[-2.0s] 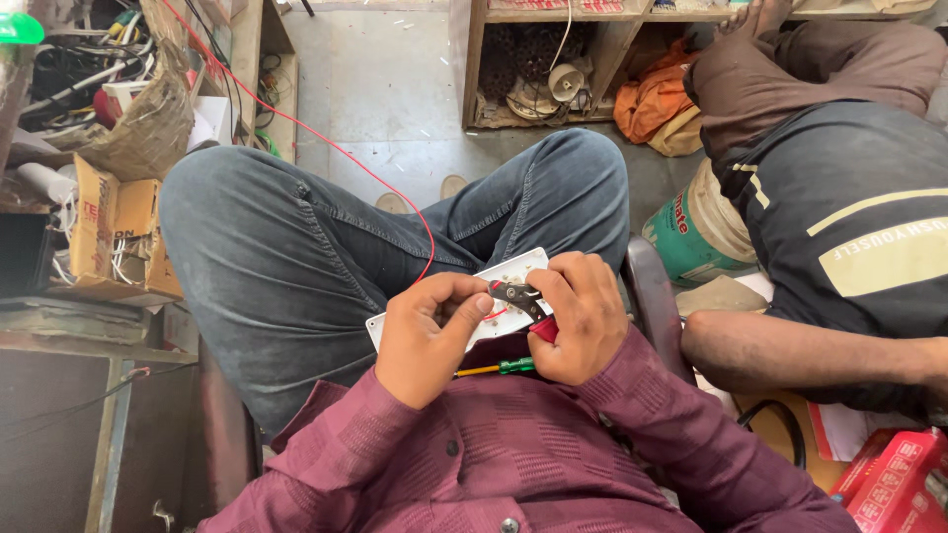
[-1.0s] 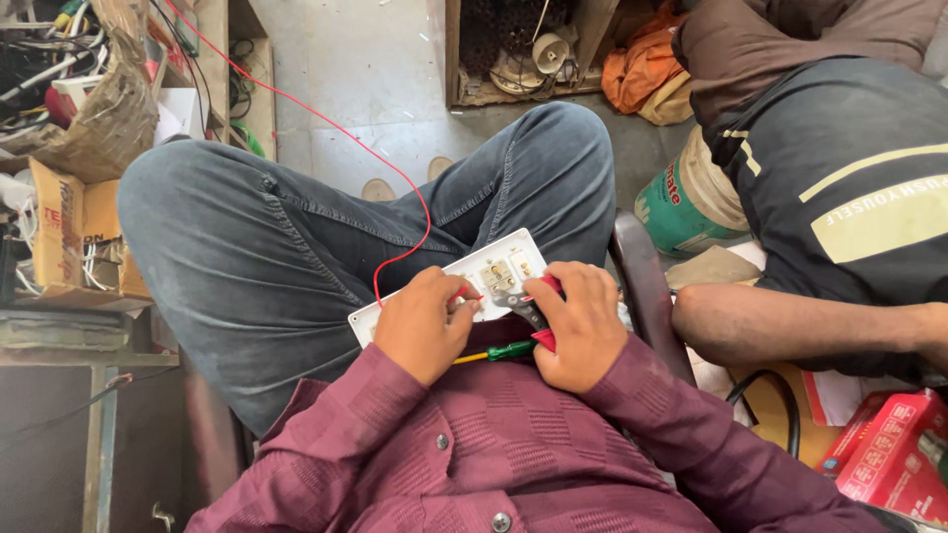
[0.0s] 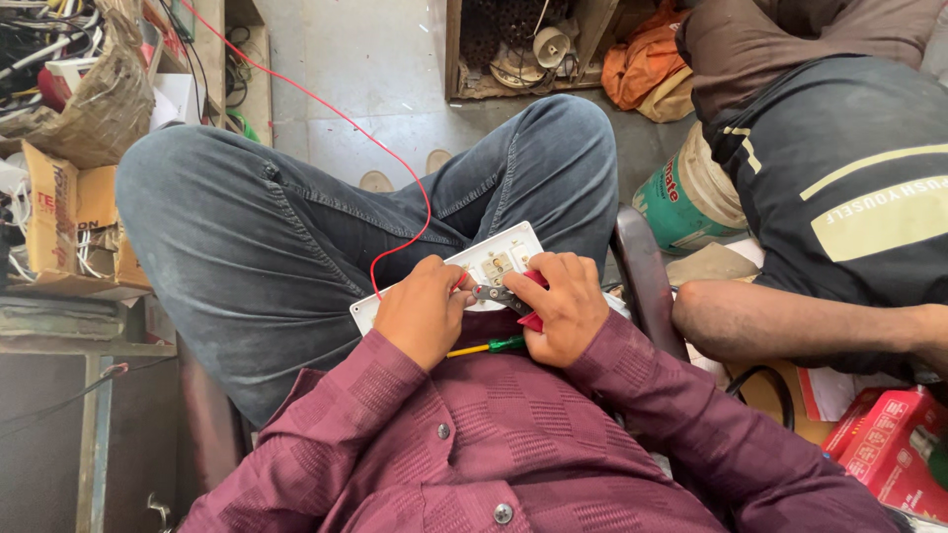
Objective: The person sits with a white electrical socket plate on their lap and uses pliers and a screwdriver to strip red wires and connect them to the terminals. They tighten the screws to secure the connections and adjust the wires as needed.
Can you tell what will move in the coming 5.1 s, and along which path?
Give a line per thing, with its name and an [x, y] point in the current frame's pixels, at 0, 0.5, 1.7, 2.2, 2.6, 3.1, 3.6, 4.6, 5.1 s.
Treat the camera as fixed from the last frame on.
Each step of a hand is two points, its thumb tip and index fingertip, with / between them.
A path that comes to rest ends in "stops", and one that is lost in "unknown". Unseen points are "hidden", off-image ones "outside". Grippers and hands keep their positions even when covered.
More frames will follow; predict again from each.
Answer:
white electrical socket plate: [468, 272] [468, 272] [468, 272] [468, 272] [468, 272] [468, 272] [470, 266] [508, 210] [508, 210]
red-handled wire stripping pliers: [517, 301] [512, 294] [521, 294] [513, 288] [514, 289] [526, 283] [551, 176] [566, 140] [566, 140]
long red wire: [363, 132] [363, 133] [361, 136] [361, 127] [362, 130] [364, 126] [360, 127] [407, 42] [396, 63]
left hand: [471, 295]/[464, 288] [468, 288]/[459, 279] [472, 283]/[465, 276] [476, 283]/[467, 275] [476, 278]/[468, 271] [468, 274]/[462, 273] [439, 248]/[446, 247] [476, 228]/[472, 255] [475, 256]/[477, 233]
right hand: [532, 323]/[508, 279] [527, 317]/[509, 270] [532, 318]/[516, 267] [524, 311]/[507, 265] [526, 312]/[509, 269] [532, 304]/[531, 248] [536, 197]/[554, 151] [501, 223]/[528, 232] [501, 241]/[529, 237]

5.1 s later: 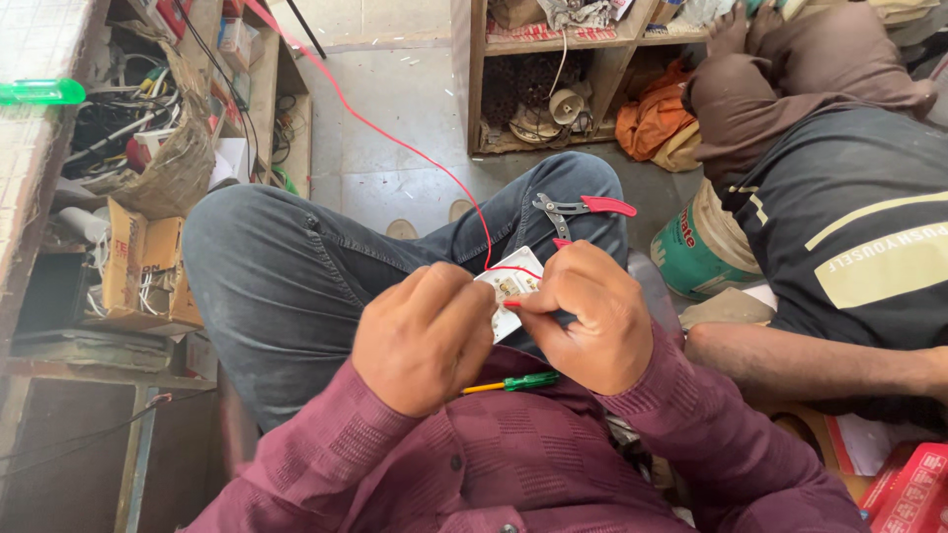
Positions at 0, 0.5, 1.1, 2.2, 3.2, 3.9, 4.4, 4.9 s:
long red wire: [415, 151] [351, 178] [404, 152] [436, 195] [428, 210] [433, 195] [427, 210] [421, 210]
left hand: [485, 321]/[485, 301] [498, 314]/[510, 304] [509, 339]/[511, 339] [500, 316]/[498, 308] [504, 318]/[490, 314] [499, 321]/[505, 310] [498, 319]/[505, 308] [511, 326]/[511, 291]
right hand: [510, 306]/[535, 304] [519, 327]/[541, 316] [531, 351]/[544, 336] [532, 309]/[533, 302] [535, 305]/[526, 301] [530, 314]/[528, 307] [530, 310]/[530, 301] [530, 420]/[512, 396]

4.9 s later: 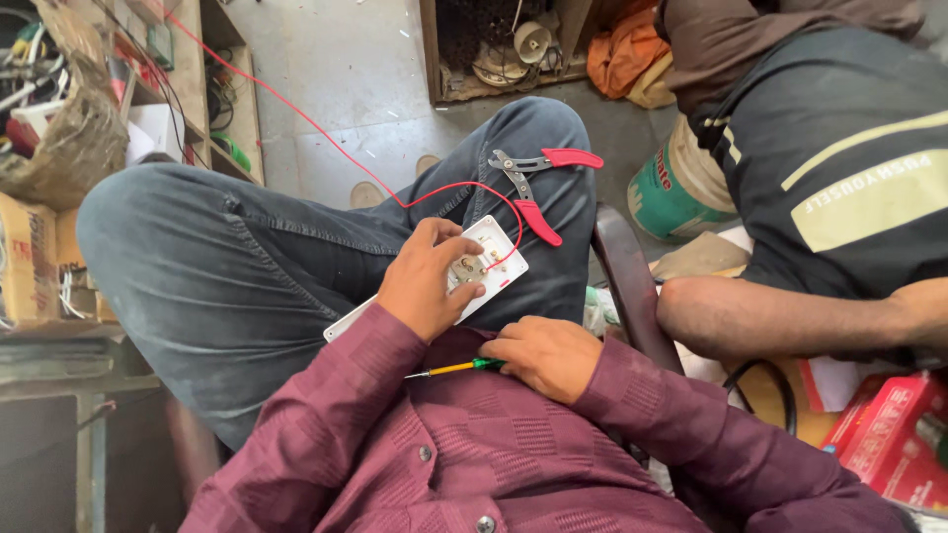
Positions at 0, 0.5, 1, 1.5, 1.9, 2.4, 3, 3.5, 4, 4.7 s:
white electrical socket plate: [468, 269] [495, 257] [509, 248] [510, 245] [511, 243] [510, 241] [471, 286] [456, 294] [440, 275] [440, 280]
green and yellow screwdriver: [472, 364] [570, 262] [544, 262] [509, 269] [518, 263] [534, 264] [577, 306] [419, 366] stops
long red wire: [370, 175] [370, 169] [367, 179] [363, 174] [364, 175] [363, 178] [343, 182] stops
left hand: [480, 289]/[478, 252] [508, 273]/[520, 252] [510, 275]/[526, 261] [508, 272]/[525, 256] [508, 270]/[524, 257] [505, 279]/[521, 258] [453, 288]/[486, 263] [441, 300]/[439, 299] [430, 298]/[418, 300] [416, 318]/[442, 297]
right hand: [505, 379]/[486, 357] [636, 253]/[635, 240] [613, 238]/[604, 229] [569, 259]/[566, 237] [571, 262]/[567, 239] [564, 267]/[574, 246] [625, 293]/[615, 286] [515, 318]/[511, 308] [439, 315]/[444, 307] [442, 312]/[451, 303]

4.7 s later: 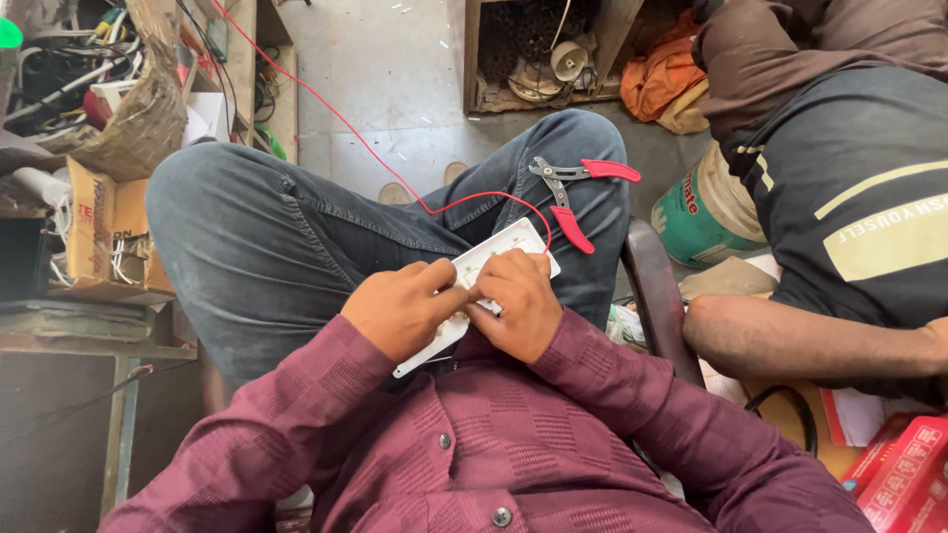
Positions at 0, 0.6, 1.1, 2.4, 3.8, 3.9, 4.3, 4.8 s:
white electrical socket plate: [468, 278] [470, 269] [469, 271] [473, 279] [473, 270] [473, 269] [483, 274] [402, 318]
green and yellow screwdriver: [440, 358] hidden hidden hidden hidden hidden [534, 333] [563, 316]
left hand: [442, 312]/[468, 295] [478, 305]/[478, 292] [477, 307]/[475, 294] [478, 305]/[470, 300] [481, 300]/[474, 287] [478, 297]/[473, 284] [483, 296]/[476, 287] [540, 468]/[576, 434]
right hand: [466, 310]/[476, 302] [492, 295]/[490, 289] [495, 295]/[492, 287] [499, 306]/[500, 291] [494, 295]/[495, 285] [495, 294]/[493, 284] [536, 348]/[533, 333] [605, 331]/[581, 308]

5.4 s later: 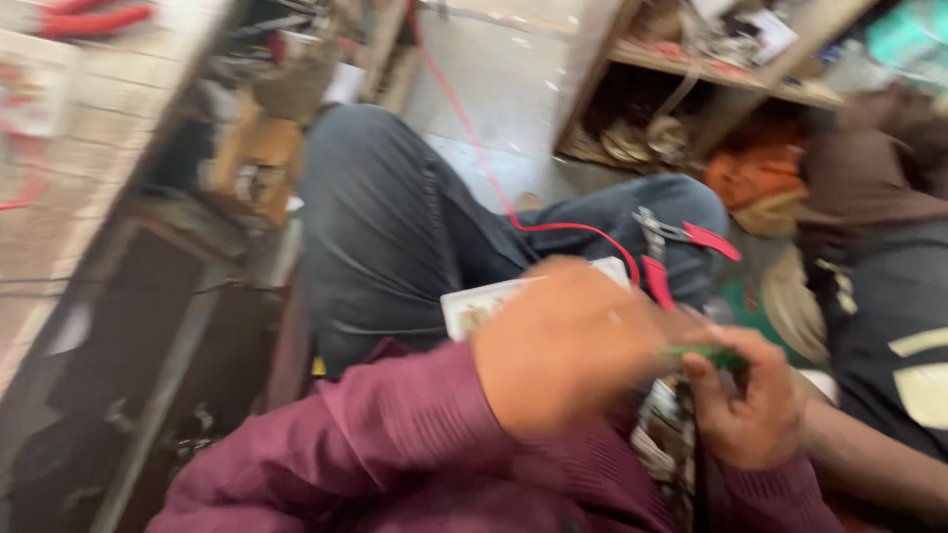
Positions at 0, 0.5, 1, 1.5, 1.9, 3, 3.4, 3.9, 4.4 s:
white electrical socket plate: [486, 306] [558, 303] [558, 301] [557, 300] [557, 298] [564, 300] [534, 304] stops
green and yellow screwdriver: [696, 355] [624, 318] [622, 321] [587, 326] [584, 328] [578, 331] [669, 329] [657, 320] [656, 317]
left hand: [627, 382]/[681, 351] [553, 330]/[568, 310] [552, 332]/[567, 316] [550, 333]/[565, 319] [550, 334]/[563, 318] [544, 334]/[559, 317] [583, 334]/[596, 304] [579, 330]/[586, 313] [580, 332]/[588, 312]
right hand: [683, 354]/[707, 327] [647, 323]/[667, 304] [644, 326]/[657, 306] [595, 343]/[605, 327] [604, 359]/[593, 328] [589, 361]/[606, 351] [690, 343]/[694, 330] [671, 332]/[677, 315] [669, 319]/[684, 308]

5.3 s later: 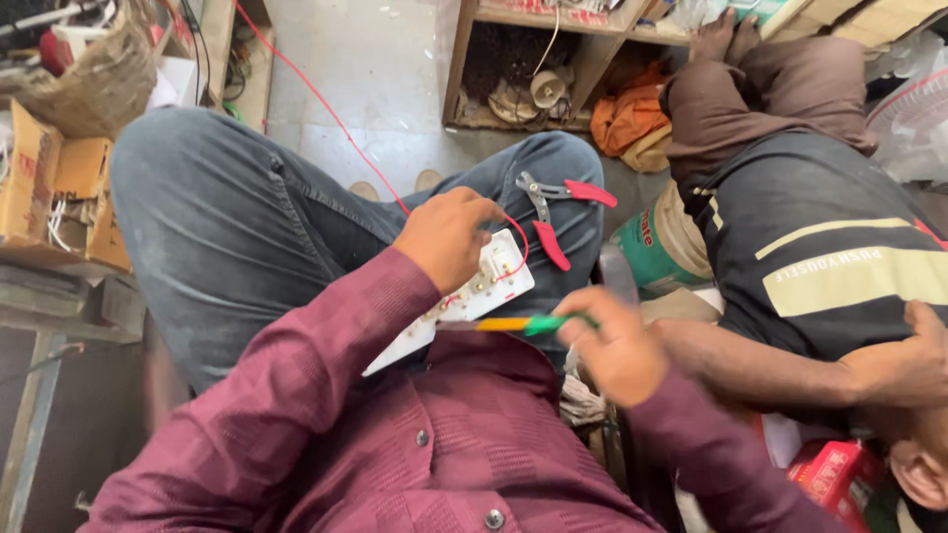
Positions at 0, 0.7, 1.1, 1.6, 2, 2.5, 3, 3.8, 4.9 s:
red-handled wire stripping pliers: [551, 201] [551, 211] [576, 306] [573, 296] [552, 286] [540, 276] [555, 249] [548, 298] [564, 269]
green and yellow screwdriver: [526, 324] [465, 359] stops
long red wire: [372, 167] [373, 171] [384, 168] [371, 153] [330, 147] [330, 150] [367, 133] [339, 148] [333, 145]
left hand: [486, 242]/[498, 226] [514, 245]/[515, 237] [522, 243]/[522, 241] [518, 222]/[519, 217] [496, 263]/[507, 258] [495, 270]/[488, 257] [488, 256]/[458, 272] [500, 278]/[500, 270] [493, 265]/[489, 261]
right hand: [561, 327]/[556, 312] [543, 262]/[563, 176] [580, 331]/[570, 286] [574, 319]/[566, 275] [541, 315]/[542, 254] [532, 304]/[534, 255] [522, 285]/[521, 246] [533, 330]/[541, 277] [551, 300]/[558, 254]

